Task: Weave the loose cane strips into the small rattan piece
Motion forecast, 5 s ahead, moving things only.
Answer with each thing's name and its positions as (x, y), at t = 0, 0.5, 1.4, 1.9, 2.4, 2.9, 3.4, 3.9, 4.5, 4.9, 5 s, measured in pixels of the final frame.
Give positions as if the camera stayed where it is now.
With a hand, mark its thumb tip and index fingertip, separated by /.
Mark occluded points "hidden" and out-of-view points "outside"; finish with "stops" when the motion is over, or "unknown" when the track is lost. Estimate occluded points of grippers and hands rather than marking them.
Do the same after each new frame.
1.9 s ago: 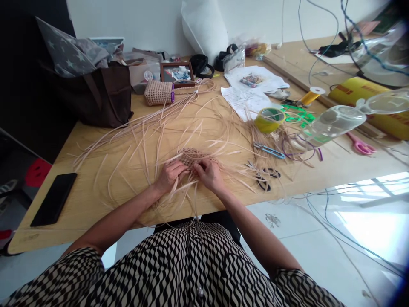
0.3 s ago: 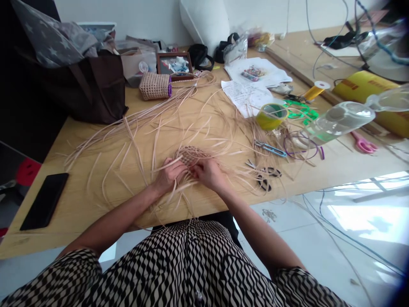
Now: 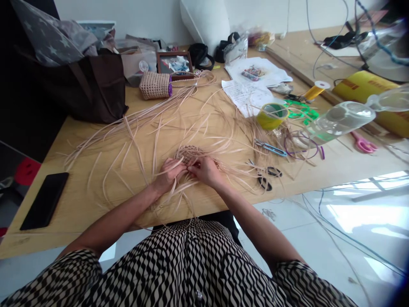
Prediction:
right hand: (189, 168)/(186, 169) (191, 164)/(192, 170) (192, 169)/(188, 173) (193, 164)/(193, 173) (193, 167)/(191, 169) (192, 168)/(189, 168) (192, 169)/(189, 170) (193, 172)/(192, 175) stops

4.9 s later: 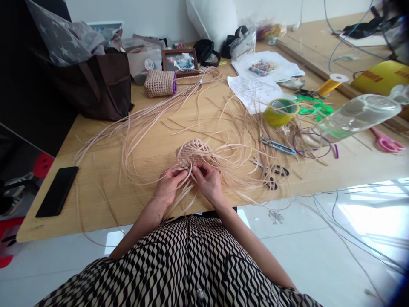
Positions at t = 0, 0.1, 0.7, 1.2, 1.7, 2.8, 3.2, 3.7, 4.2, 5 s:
right hand: (193, 167)/(191, 171) (192, 167)/(191, 171) (191, 174)/(184, 177) (191, 171)/(186, 165) (196, 167)/(190, 166) (195, 167)/(193, 171) (193, 166)/(190, 166) (194, 168)/(193, 174) (194, 168)/(194, 174) (195, 169)/(196, 176)

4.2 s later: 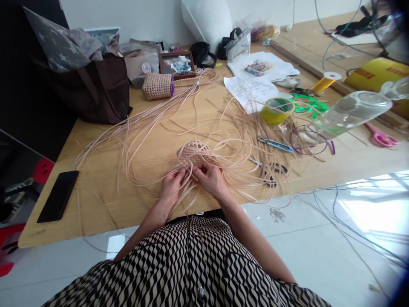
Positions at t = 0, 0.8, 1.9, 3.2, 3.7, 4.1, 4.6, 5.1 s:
right hand: (194, 168)/(194, 174) (194, 170)/(196, 176) (192, 165)/(192, 170) (191, 158)/(192, 165) (190, 158)/(193, 161) (193, 158)/(191, 158) (196, 159)/(195, 161) (198, 162)/(198, 165)

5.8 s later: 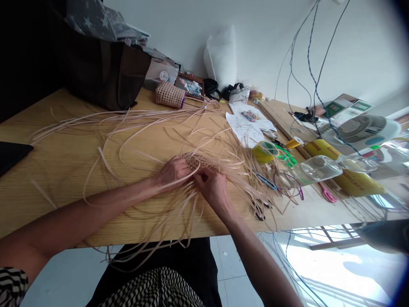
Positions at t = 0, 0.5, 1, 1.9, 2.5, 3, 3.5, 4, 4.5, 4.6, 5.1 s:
right hand: (199, 176)/(196, 178) (200, 177)/(197, 179) (198, 178)/(196, 180) (200, 176)/(195, 178) (196, 178)/(191, 179) (194, 177)/(190, 180) (210, 184)/(201, 175) (196, 176)/(193, 168) (195, 171)/(194, 170) (195, 172)/(194, 172) (195, 174)/(191, 174)

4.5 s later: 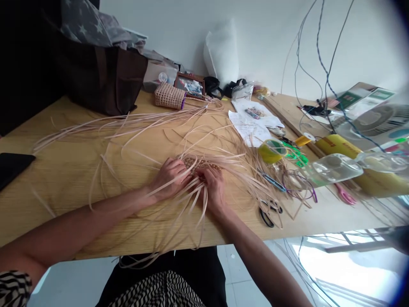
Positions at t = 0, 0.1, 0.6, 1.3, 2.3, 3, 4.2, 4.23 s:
left hand: (193, 176)/(188, 177) (192, 176)/(188, 177) (191, 177)/(187, 180) (193, 177)/(189, 180) (194, 180)/(188, 182) (192, 177)/(186, 181) (191, 171)/(196, 163) (191, 170)/(196, 162)
right hand: (196, 176)/(194, 175) (196, 176)/(195, 176) (196, 179)/(191, 179) (197, 178)/(192, 177) (197, 183)/(190, 182) (195, 182)/(189, 179) (199, 175)/(196, 174) (200, 174)/(197, 173)

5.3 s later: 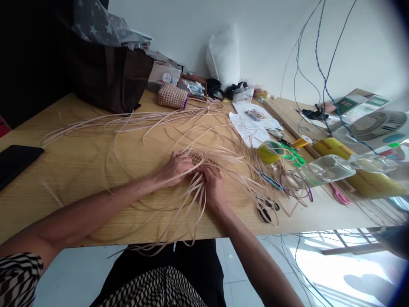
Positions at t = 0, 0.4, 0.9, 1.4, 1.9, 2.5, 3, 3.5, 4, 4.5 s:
right hand: (200, 174)/(194, 173) (199, 176)/(193, 174) (196, 181)/(190, 180) (197, 176)/(194, 180) (195, 179)/(194, 181) (197, 177)/(194, 179) (199, 173)/(196, 176) stops

